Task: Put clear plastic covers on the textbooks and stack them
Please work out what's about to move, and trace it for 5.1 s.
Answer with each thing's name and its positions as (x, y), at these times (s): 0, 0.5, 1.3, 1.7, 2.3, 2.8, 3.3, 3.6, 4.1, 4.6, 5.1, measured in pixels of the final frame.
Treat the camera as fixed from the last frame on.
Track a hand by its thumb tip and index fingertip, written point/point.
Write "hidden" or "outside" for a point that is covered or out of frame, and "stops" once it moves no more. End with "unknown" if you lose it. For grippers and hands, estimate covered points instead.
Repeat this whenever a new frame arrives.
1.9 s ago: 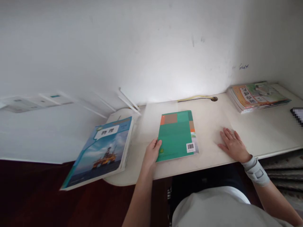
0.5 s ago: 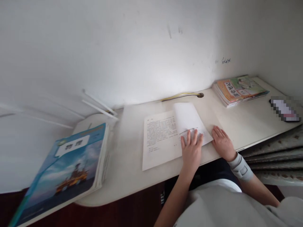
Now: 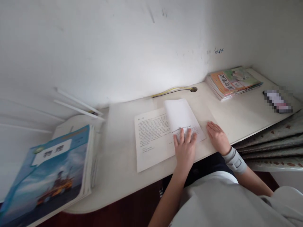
green illustrated textbook: (167, 132) (169, 132) (170, 132) (170, 133) (169, 134) (169, 134) (170, 134) (171, 134) (175, 134) (174, 133) (178, 132)
left hand: (191, 142)/(197, 135) (195, 140)/(200, 132) (199, 138)/(201, 128) (198, 138)/(199, 128) (195, 142)/(198, 134) (195, 142)/(198, 134) (196, 142)/(199, 134) (199, 141)/(202, 133) (203, 141)/(207, 133) (198, 148)/(196, 135) (193, 145)/(200, 137)
right hand: (209, 131)/(205, 126) (211, 130)/(205, 126) (207, 135)/(206, 125) (209, 138)/(206, 125) (208, 134)/(207, 128) (208, 133)/(207, 129) (212, 130)/(209, 129) (212, 129)/(209, 128) (211, 130)/(210, 123) (204, 146)/(202, 134) (212, 132)/(213, 120)

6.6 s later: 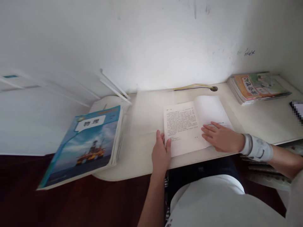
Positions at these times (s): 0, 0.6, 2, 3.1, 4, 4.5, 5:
green illustrated textbook: (197, 125) (202, 127) (206, 126) (205, 125) (210, 119) (226, 116) (224, 117)
clear plastic book cover: (201, 124) (202, 127) (203, 126) (203, 125) (204, 122) (211, 120) (208, 120)
left hand: (169, 140)/(158, 130) (171, 140)/(163, 133) (174, 142)/(167, 134) (174, 123)/(174, 125) (207, 98)/(205, 101) (177, 112)/(169, 103) (208, 131)/(204, 119)
right hand: (211, 144)/(203, 137) (214, 137)/(211, 129) (215, 137)/(209, 131) (211, 129)/(208, 116) (216, 122)/(211, 114) (239, 107)/(235, 107) (204, 116)/(202, 109)

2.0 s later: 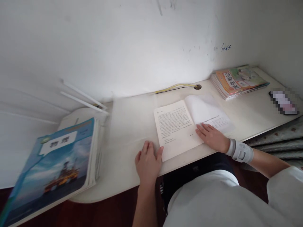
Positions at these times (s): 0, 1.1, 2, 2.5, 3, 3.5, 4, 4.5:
green illustrated textbook: (192, 126) (191, 126) (194, 120) (211, 113) (210, 115) (208, 116) (212, 117) (209, 118)
clear plastic book cover: (189, 127) (189, 126) (190, 123) (197, 119) (194, 120) (193, 120) (195, 121) (191, 121)
left hand: (160, 148)/(152, 141) (155, 130)/(157, 131) (183, 99)/(184, 102) (155, 117)/(146, 109) (194, 132)/(189, 120) (193, 135)/(190, 125) (195, 141)/(198, 132) (192, 140)/(190, 127)
right hand: (202, 136)/(195, 131) (198, 128)/(194, 116) (201, 121)/(196, 113) (222, 103)/(219, 104) (189, 116)/(187, 109) (203, 117)/(205, 106) (224, 117)/(226, 109) (197, 129)/(193, 113)

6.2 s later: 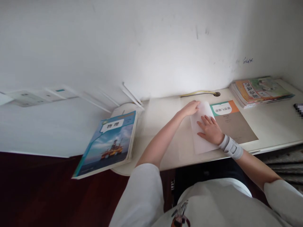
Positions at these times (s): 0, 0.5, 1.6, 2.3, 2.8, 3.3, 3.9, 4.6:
left hand: (198, 108)/(201, 104) (191, 114)/(196, 110) (180, 123)/(176, 117) (168, 130)/(169, 128) (173, 128)/(173, 125) (180, 133)/(180, 134) (183, 140)/(182, 138) (179, 132)/(180, 131)
right hand: (198, 133)/(197, 122) (198, 133)/(197, 125) (214, 110)/(213, 103) outside (205, 126)/(203, 114) (204, 130)/(201, 118) (204, 134)/(199, 124) (199, 116)/(202, 104)

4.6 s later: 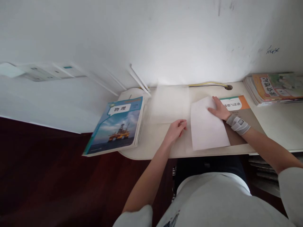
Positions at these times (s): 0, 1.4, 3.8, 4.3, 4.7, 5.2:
green illustrated textbook: (223, 122) (223, 122) (231, 124) (229, 127) stops
clear plastic book cover: (212, 124) (214, 124) (230, 124) stops
left hand: (186, 123)/(187, 123) (195, 124)/(187, 129) (215, 108)/(210, 113) (210, 118)/(210, 117) (207, 117)/(199, 108) (206, 119)/(198, 110)
right hand: (208, 109)/(212, 97) (209, 108)/(211, 99) (258, 121)/(261, 128) (258, 114)/(254, 117) (257, 115)/(260, 108) (257, 126)/(252, 120)

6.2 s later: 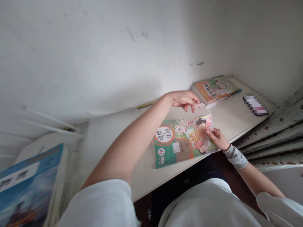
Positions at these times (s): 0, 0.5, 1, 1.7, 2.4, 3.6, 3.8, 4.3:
green illustrated textbook: (184, 140) (184, 142) (185, 141) (187, 137) (188, 135) (179, 141) stops
clear plastic book cover: (185, 136) (186, 138) (187, 137) (187, 135) (189, 133) (179, 139) (180, 141) (180, 142)
right hand: (206, 131)/(203, 135) (208, 130)/(213, 133) (210, 133)/(214, 139) (178, 156)/(178, 140) (204, 113)/(206, 114) (169, 135)/(168, 126) (174, 143)/(173, 131) (180, 132)/(182, 123)

